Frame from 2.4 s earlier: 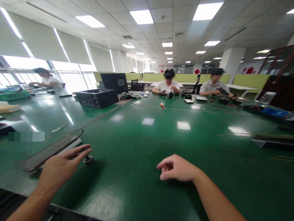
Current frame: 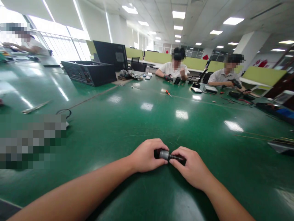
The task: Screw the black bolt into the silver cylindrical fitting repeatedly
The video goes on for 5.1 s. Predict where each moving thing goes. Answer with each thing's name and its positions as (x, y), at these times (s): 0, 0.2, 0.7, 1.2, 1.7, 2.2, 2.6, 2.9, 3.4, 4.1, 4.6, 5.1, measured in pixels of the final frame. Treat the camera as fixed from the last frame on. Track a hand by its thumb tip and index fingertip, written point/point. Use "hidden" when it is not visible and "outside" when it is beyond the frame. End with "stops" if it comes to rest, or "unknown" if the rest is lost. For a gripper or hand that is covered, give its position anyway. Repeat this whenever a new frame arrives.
silver cylindrical fitting with black shaft: (164, 155) (163, 155) (162, 152) (162, 152) (161, 153) (162, 153) (162, 154) (162, 154) (162, 159) (162, 158) (158, 151) (133, 148)
black coiled bolt piece: (177, 158) (176, 159) (176, 156) (176, 156) (174, 160) (174, 160) (174, 160) (175, 161) (176, 163) (175, 163) (183, 155) (182, 152)
left hand: (166, 163)/(169, 154) (166, 163)/(170, 153) (166, 160)/(169, 151) (166, 159)/(170, 151) (164, 161)/(169, 152) (164, 162)/(170, 153) (164, 162)/(169, 152) (164, 163)/(169, 154) (164, 169)/(168, 159) (165, 167)/(167, 158) (159, 159)/(163, 149) (137, 156)/(137, 147)
right hand: (172, 160)/(171, 160) (171, 160)/(170, 161) (173, 157)/(171, 158) (173, 158)/(172, 158) (172, 165)/(172, 163) (172, 165)/(171, 162) (172, 165)/(171, 162) (172, 165)/(171, 162) (173, 165)/(171, 165) (173, 165)/(171, 165) (181, 157)/(179, 156) (180, 154)/(178, 153)

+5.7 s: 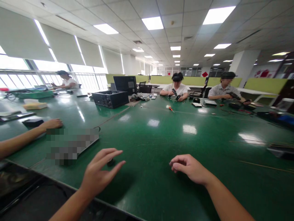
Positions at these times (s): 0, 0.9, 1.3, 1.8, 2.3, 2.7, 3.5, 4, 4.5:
silver cylindrical fitting with black shaft: (111, 162) (111, 162) (111, 162) (111, 162) (106, 160) (109, 159) (111, 155) (149, 142) (152, 148)
black coiled bolt piece: (172, 164) hidden hidden hidden hidden hidden hidden hidden (161, 152)
left hand: (124, 163)/(124, 152) (99, 145)/(95, 144) (107, 153)/(105, 152) (114, 152)/(113, 149) (113, 159)/(113, 157) (116, 162)/(115, 153) (118, 159)/(120, 151) (153, 146)/(155, 141) (153, 153)/(155, 148)
right hand: (173, 166)/(170, 166) (174, 174)/(169, 167) (179, 158)/(175, 155) (181, 154)/(178, 152) (179, 155)/(177, 153) (181, 154)/(178, 152) (178, 155)/(177, 153) (165, 151)/(164, 139) (159, 157)/(158, 148)

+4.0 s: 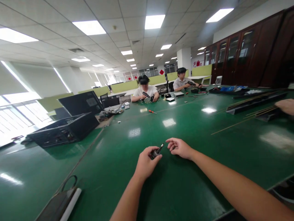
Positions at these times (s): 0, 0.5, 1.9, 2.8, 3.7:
silver cylindrical fitting with black shaft: (155, 154) (160, 158) (161, 158) (160, 158) (157, 154)
black coiled bolt piece: hidden (170, 157) (171, 156) (170, 155) (173, 149)
left hand: (160, 155)/(160, 149) (163, 162)/(163, 156) (163, 162)/(164, 157) (162, 162)/(162, 156) (160, 158)/(159, 152)
right hand: (172, 154)/(166, 143) (171, 162)/(165, 154) (168, 160)/(167, 159) (170, 158)/(168, 157) (172, 152)/(171, 151)

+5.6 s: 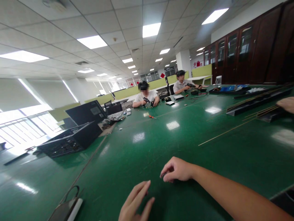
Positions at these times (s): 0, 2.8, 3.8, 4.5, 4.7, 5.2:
silver cylindrical fitting with black shaft: hidden (110, 215) (162, 157) stops
black coiled bolt piece: (163, 176) hidden (170, 153) stops
right hand: (164, 182)/(160, 178) (170, 190)/(162, 185) (168, 158)/(165, 150) (167, 156)/(168, 157) stops

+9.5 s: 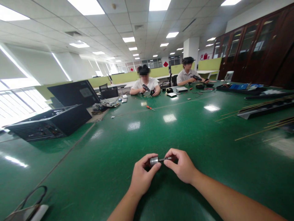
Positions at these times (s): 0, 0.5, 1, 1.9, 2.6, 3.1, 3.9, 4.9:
left hand: (160, 163)/(158, 157) (159, 163)/(158, 157) (161, 163)/(159, 158) (161, 163)/(159, 158) (161, 163)/(160, 158) (164, 167)/(164, 161) (162, 166)/(161, 158) (161, 164)/(159, 157)

